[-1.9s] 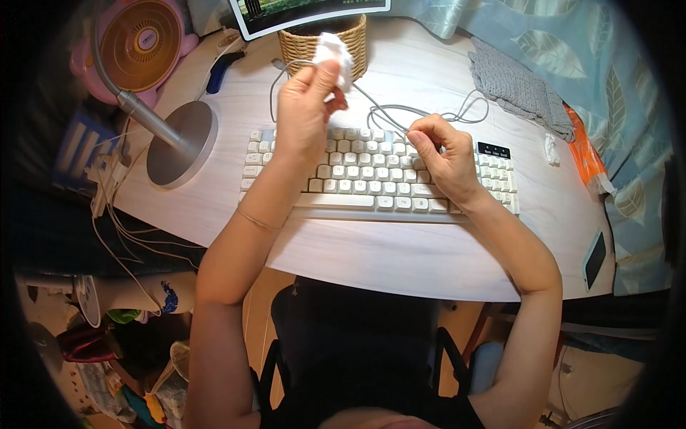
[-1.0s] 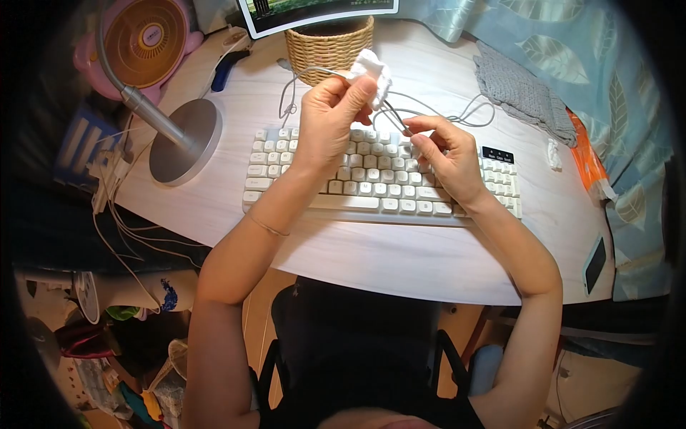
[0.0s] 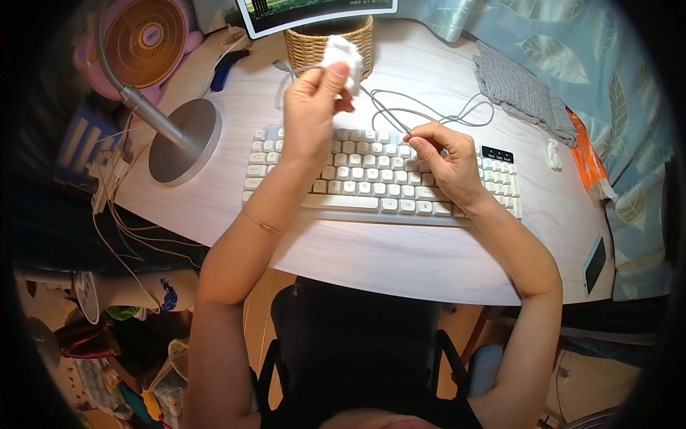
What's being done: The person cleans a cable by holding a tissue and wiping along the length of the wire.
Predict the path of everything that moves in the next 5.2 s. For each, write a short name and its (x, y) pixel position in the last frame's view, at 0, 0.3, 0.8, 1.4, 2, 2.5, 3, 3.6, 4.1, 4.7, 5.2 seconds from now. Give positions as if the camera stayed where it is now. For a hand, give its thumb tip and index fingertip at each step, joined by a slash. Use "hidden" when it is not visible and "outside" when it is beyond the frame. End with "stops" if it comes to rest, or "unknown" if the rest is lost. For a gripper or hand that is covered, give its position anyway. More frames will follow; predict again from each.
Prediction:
white tissue: (344, 59) (412, 121) (362, 70) (410, 120) (411, 117) (407, 120) (405, 113) (339, 59) (407, 119) (421, 132) (344, 64)
gray keyboard cable: (394, 119) (384, 105) (394, 122) (389, 114) (388, 106) (386, 113) (388, 104) (395, 117) (386, 103) (395, 111) (395, 115)
left hand: (341, 65)/(352, 76) (406, 118)/(405, 123) (361, 76)/(366, 85) (408, 122)/(412, 138) (403, 116)/(406, 117) (403, 122)/(397, 126) (394, 110)/(399, 115) (330, 60)/(341, 68) (399, 111)/(399, 125) (413, 134)/(408, 136) (342, 64)/(348, 81)

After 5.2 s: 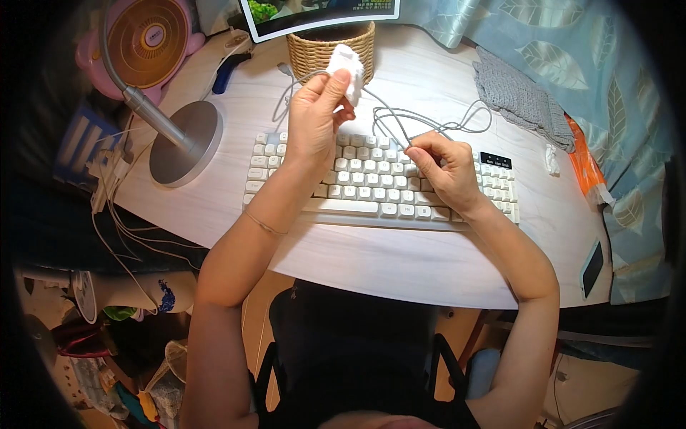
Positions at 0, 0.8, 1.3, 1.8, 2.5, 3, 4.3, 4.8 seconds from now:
white tissue: (347, 70) (340, 67) (420, 137) (341, 68) (344, 72) (422, 142) (341, 68) (389, 109)
left hand: (346, 70)/(351, 87) (334, 66)/(341, 80) (414, 139)/(411, 141) (330, 67)/(344, 77) (339, 73)/(344, 80) (416, 139)/(407, 146) (332, 68)/(342, 72) (384, 101)/(388, 107)

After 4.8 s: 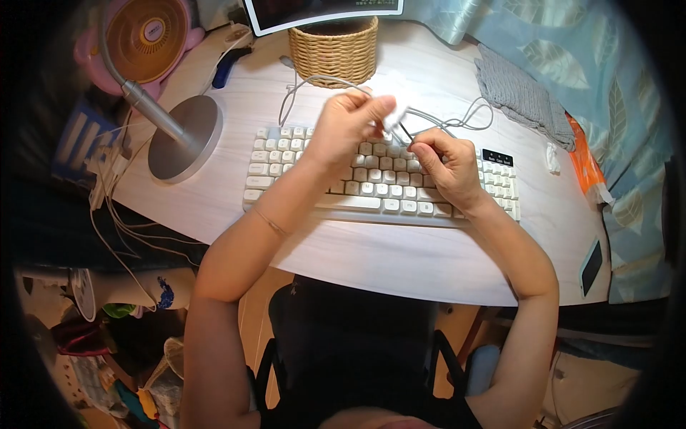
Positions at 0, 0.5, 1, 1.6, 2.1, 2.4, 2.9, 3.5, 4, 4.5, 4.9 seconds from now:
white tissue: (392, 104) (384, 85) (361, 70) (385, 86) (374, 80) (339, 58) (394, 92) (418, 123) (413, 121) (400, 100) (423, 134)
gray keyboard cable: (404, 129) (405, 126) (399, 123) (406, 131) (404, 128) (408, 124) (418, 121) (433, 115) (432, 122) (415, 134) (440, 125)
left hand: (388, 96)/(392, 103) (380, 87)/(381, 86) (356, 64)/(359, 79) (382, 86)/(382, 98) (371, 77)/(377, 90) (332, 53)/(340, 69) (393, 98)/(394, 107) (415, 130)/(413, 134) (411, 119)/(418, 114) (403, 105)/(405, 107) (421, 139)/(418, 135)
right hand: (414, 147)/(413, 148) (415, 150)/(415, 151) (415, 146)/(415, 150) (418, 149)/(414, 152) (416, 149)/(415, 151) (416, 150)/(416, 153) (424, 142)/(421, 143) (439, 135)/(433, 136) (424, 144)/(420, 146) stops

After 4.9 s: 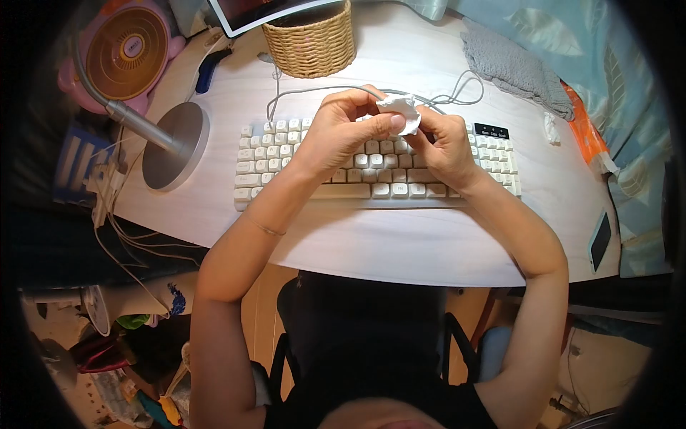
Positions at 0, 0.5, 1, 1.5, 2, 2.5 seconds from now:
white tissue: (402, 113) (304, 49) (388, 104) (344, 64) (301, 46) (379, 93)
gray keyboard cable: (420, 101) (379, 102) (412, 94) (382, 106) (378, 106) (393, 116)
left hand: (399, 118)/(397, 114) (301, 51)/(310, 56) (386, 105)/(383, 107) (339, 66)/(344, 63) (295, 48)/(303, 53) (376, 91)/(376, 94)

